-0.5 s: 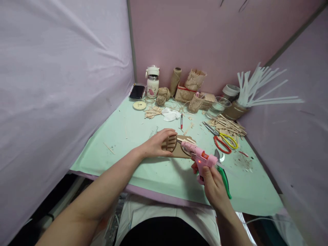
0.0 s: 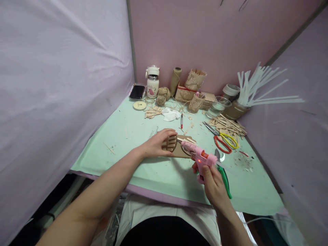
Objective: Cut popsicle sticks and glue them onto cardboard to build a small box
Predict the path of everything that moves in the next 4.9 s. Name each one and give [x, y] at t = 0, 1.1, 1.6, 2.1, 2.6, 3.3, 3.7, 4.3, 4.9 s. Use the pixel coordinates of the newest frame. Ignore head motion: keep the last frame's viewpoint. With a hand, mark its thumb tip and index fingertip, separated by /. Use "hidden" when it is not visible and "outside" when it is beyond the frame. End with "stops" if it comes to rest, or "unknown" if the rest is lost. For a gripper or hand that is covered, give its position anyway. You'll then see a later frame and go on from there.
pink hot glue gun: [202, 158] [202, 159] [240, 159] [243, 165] [246, 171] stops
cut popsicle stick: [182, 139] [182, 139] [182, 139] [182, 139] [179, 137] [174, 134] stops
left hand: [173, 155]/[180, 134] [173, 155]/[178, 134] [173, 152]/[176, 130] [171, 149]/[172, 129] [171, 150]/[172, 130] stops
right hand: [203, 163]/[195, 170] [202, 163]/[195, 172] [237, 165]/[233, 166] unknown

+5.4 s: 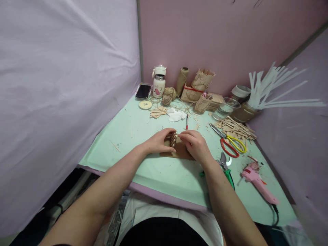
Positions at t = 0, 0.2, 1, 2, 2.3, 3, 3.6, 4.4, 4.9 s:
round slatted popsicle-stick panel: [196, 148] [196, 148] [196, 148] [196, 148] [196, 148] [200, 146] [206, 145] [209, 146] [211, 146]
cut popsicle stick: [179, 135] [179, 135] [179, 135] [182, 136] [181, 136] [186, 136] [187, 136] stops
left hand: [176, 153]/[178, 132] [176, 152]/[178, 132] [174, 148]/[179, 136] [173, 149]/[176, 138] [173, 149]/[177, 134] [173, 149]/[177, 137] stops
right hand: [183, 137]/[177, 137] [183, 137]/[176, 139] [183, 136]/[176, 139] [188, 138]/[183, 137] [188, 137]/[181, 137] [201, 145]/[205, 132] [195, 151]/[199, 131] stops

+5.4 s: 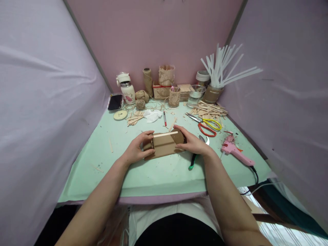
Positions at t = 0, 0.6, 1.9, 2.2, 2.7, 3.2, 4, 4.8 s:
right hand: [176, 146]/[173, 126] [177, 141]/[179, 120] [177, 141]/[180, 123] [175, 141]/[178, 122] [178, 144]/[176, 121] [181, 143]/[175, 120] [181, 143]/[173, 120] [179, 143]/[172, 120]

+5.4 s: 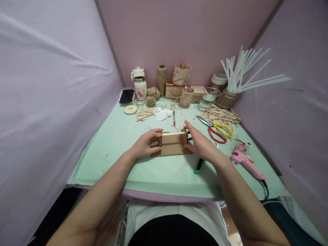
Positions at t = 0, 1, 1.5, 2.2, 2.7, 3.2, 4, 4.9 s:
right hand: [187, 145]/[185, 120] [186, 145]/[184, 120] [186, 146]/[184, 120] [187, 148]/[184, 121] [186, 147]/[187, 122] [184, 147]/[191, 128] [186, 146]/[183, 140] [184, 146]/[184, 139]

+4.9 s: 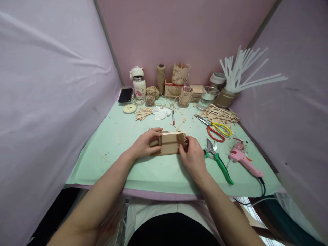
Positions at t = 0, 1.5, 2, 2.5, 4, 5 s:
pink hot glue gun: [240, 157] [252, 145] [218, 140] [213, 137] [211, 136] [251, 136]
right hand: [183, 144]/[183, 138] [249, 148]/[250, 151] [221, 143]/[210, 150] [213, 140]/[207, 151] [212, 139]/[209, 151] [254, 144]/[231, 145]

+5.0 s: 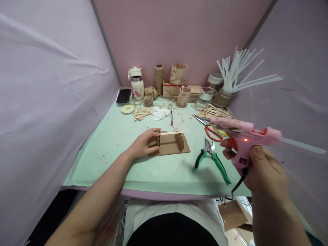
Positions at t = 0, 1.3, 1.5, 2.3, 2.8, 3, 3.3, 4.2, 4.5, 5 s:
pink hot glue gun: [247, 135] [247, 157] stops
right hand: [250, 143]/[228, 145] [181, 150]/[181, 121] [180, 150]/[181, 120] [181, 148]/[180, 121] [181, 147]/[180, 120] [181, 147]/[180, 120] [181, 147]/[180, 120] [182, 147]/[181, 120] [182, 147]/[179, 122] [182, 146]/[180, 123]

